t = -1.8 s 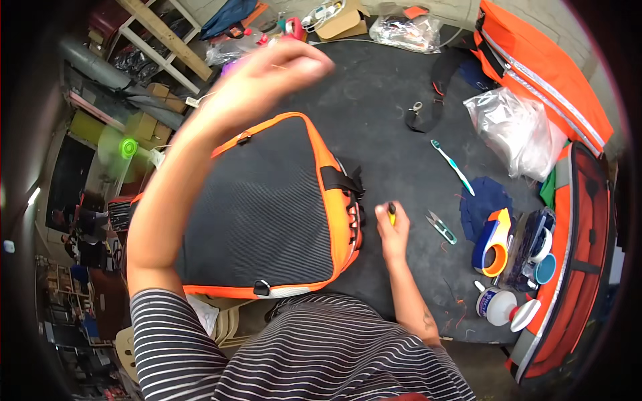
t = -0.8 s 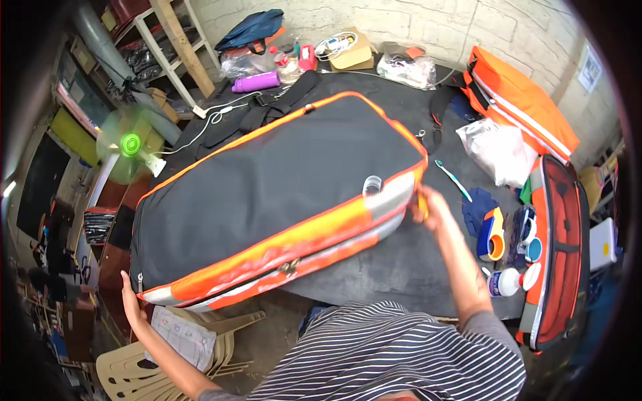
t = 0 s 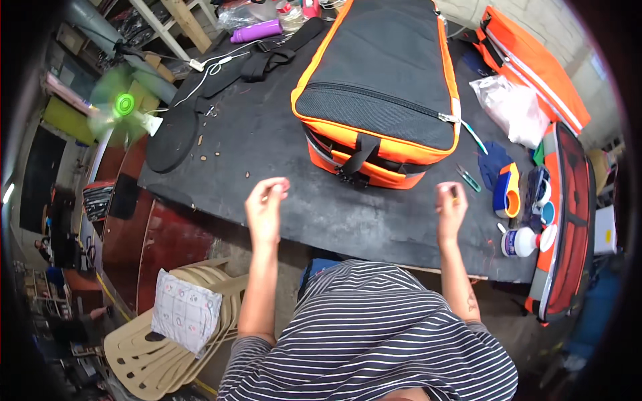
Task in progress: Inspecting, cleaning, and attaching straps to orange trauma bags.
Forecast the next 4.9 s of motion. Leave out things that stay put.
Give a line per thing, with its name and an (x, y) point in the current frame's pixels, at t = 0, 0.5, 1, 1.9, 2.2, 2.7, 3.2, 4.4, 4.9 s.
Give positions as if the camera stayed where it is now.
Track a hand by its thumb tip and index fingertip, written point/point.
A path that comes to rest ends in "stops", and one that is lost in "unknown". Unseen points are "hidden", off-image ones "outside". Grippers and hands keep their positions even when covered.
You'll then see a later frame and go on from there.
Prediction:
yellow lighter: (454, 195) (397, 215) (337, 197) (345, 175) (341, 174) (381, 204) (390, 198) (394, 193) (409, 196)
left hand: (280, 185)/(283, 179) (346, 177)/(336, 158) (330, 158)/(344, 158) (337, 148)/(361, 153) (332, 147)/(358, 151) (319, 170)/(319, 158) (363, 182)/(356, 175) (359, 170)/(349, 170) (359, 177)/(351, 171)
right hand: (443, 185)/(439, 189) (386, 200)/(393, 194) (323, 192)/(341, 184) (337, 170)/(357, 168) (332, 172)/(353, 168) (367, 197)/(384, 192) (375, 191)/(394, 189) (385, 183)/(398, 185) (402, 177)/(413, 183)

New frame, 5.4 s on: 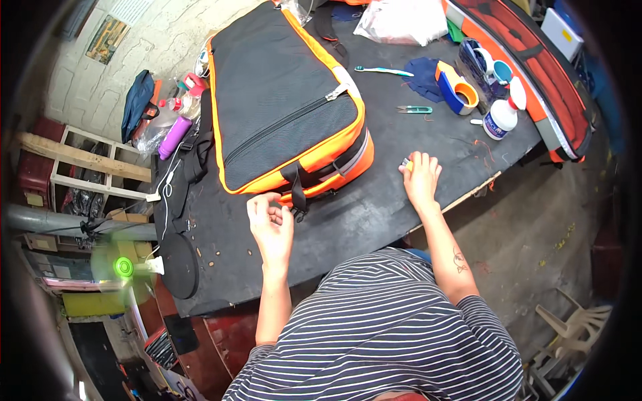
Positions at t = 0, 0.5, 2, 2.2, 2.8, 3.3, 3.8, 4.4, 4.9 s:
large black and orange trauma bag: (284, 105) (284, 105) (241, 139) (255, 128) (269, 114) (272, 119) (277, 113) (279, 113) (273, 105)
yellow lighter: (408, 165) (384, 172) (351, 187) (361, 157) (350, 173) (360, 188) (379, 187) (323, 195) (331, 172)
left hand: (285, 209)/(269, 192) (311, 217)/(285, 218) (298, 209)/(273, 207) (319, 200)/(311, 190) (342, 182)/(343, 169) (335, 197)/(323, 183) (338, 209)/(332, 207) (317, 209)/(301, 207) (305, 179)/(301, 173)
right hand: (404, 167)/(412, 157) (366, 166)/(369, 164) (342, 191)/(320, 176) (338, 161)/(335, 142) (339, 180)/(342, 173) (339, 180)/(337, 176) (365, 188)/(371, 186) (322, 190)/(312, 179) (315, 171)/(318, 170)

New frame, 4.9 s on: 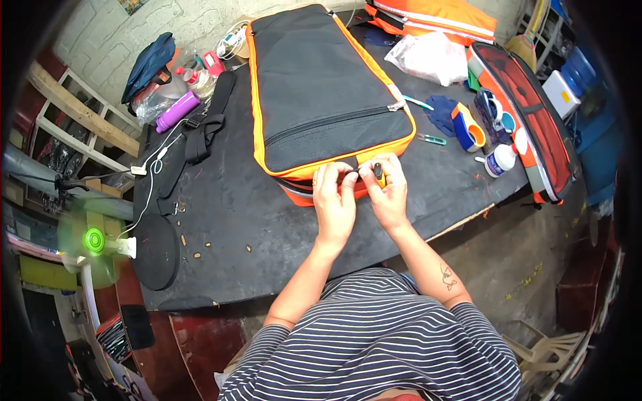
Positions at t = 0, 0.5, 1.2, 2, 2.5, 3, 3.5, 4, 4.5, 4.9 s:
yellow lighter: (379, 174) (370, 190) (370, 188) (373, 188) (373, 189) (382, 193) (394, 210) (371, 217) stops
left hand: (352, 177)/(348, 170) (332, 168)/(339, 172) (329, 172)/(337, 175) (335, 178)/(337, 183) (338, 179)/(340, 184) (340, 182)/(341, 186) (348, 192)/(365, 182) (340, 188)/(369, 182) unknown
right hand: (365, 171)/(366, 171) (355, 190)/(365, 177) (355, 193)/(363, 180) (358, 191)/(367, 180) (359, 194)/(369, 182) (359, 193)/(361, 173) (380, 203)/(371, 192) (360, 214)/(372, 208) stops

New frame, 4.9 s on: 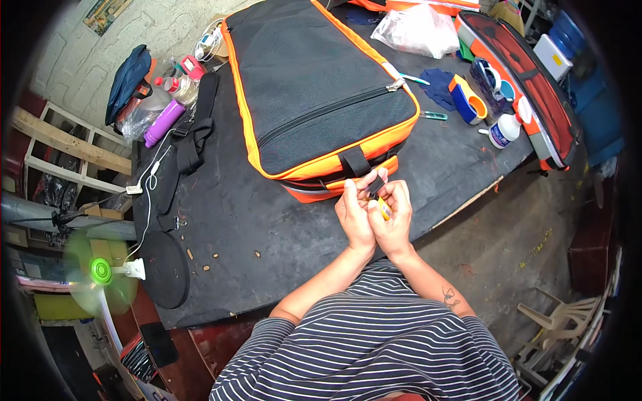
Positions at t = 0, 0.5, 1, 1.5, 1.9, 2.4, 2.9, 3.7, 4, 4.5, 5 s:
yellow lighter: (382, 208) (388, 198) (420, 187) (442, 178) stops
teal thread snips: (433, 115) (433, 115) (433, 115) (433, 115) (434, 132) (392, 194) (389, 192) (387, 201) (387, 197) (387, 204) (389, 186)
left hand: (345, 182)/(374, 171) (370, 193)/(370, 170) (321, 197)/(309, 183) (371, 193)/(356, 190) (369, 212)/(362, 205) (369, 212)/(365, 203) (369, 210)/(366, 204) (354, 209)/(355, 202) (361, 213)/(363, 203) (368, 216)/(362, 209) (359, 192)/(344, 191)
right hand: (374, 204)/(380, 197) (382, 202)/(387, 194) (432, 165)/(442, 158) (437, 128)/(433, 110) (434, 135)/(432, 132) (391, 197)/(392, 187) (389, 195)/(393, 190) (381, 207)/(386, 201) (385, 205)/(386, 194) (371, 214)/(372, 199) (373, 196)/(376, 180)

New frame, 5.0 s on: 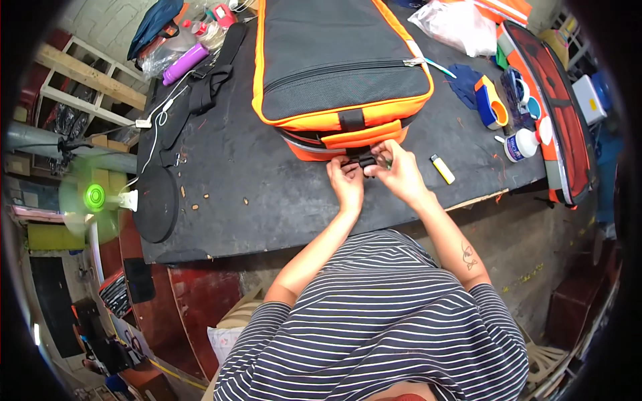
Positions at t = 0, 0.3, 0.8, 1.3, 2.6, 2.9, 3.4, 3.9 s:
large black and orange trauma bag: (336, 65) (336, 65) (336, 56) (332, 6) outside outside outside outside
teal thread snips: (387, 161) (393, 156) (392, 111) outside hidden outside (444, 59) (485, 30)
left hand: (359, 163)/(345, 158) (359, 159)/(349, 159) (368, 146)/(348, 139) (374, 79)/(350, 43) (387, 26)/(402, 23) (394, 37)/(397, 31) (419, 26)/(426, 22) outside
right hand: (369, 168)/(376, 153) (382, 161)/(374, 151) (373, 117)/(367, 106) unknown

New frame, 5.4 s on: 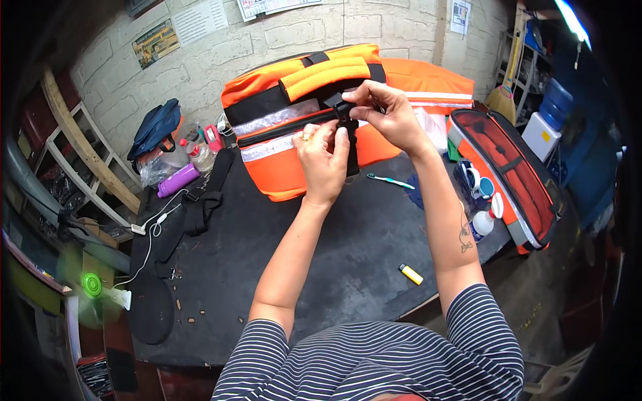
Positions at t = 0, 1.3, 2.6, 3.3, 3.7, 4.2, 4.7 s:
large black and orange trauma bag: (309, 120) (308, 98) (318, 98) (324, 108) (329, 117) (330, 124) (329, 136)
yellow lighter: (411, 274) (411, 274) (411, 274) (400, 230) (385, 183) (378, 188) (405, 217)
teal thread snips: (377, 102) (382, 130) (417, 194) (424, 246) stops
left hand: (345, 132)/(340, 124) (351, 143)/(352, 127) (355, 124)/(358, 88) (354, 146)/(355, 89) (369, 163)/(366, 103) (375, 174)/(371, 113) (365, 189)/(355, 132)
right hand: (352, 111)/(352, 104) (360, 129)/(356, 134) (410, 196)/(415, 188) (410, 259)/(413, 253) (372, 180)/(385, 173) (362, 184)/(380, 177) (393, 211)/(403, 212)

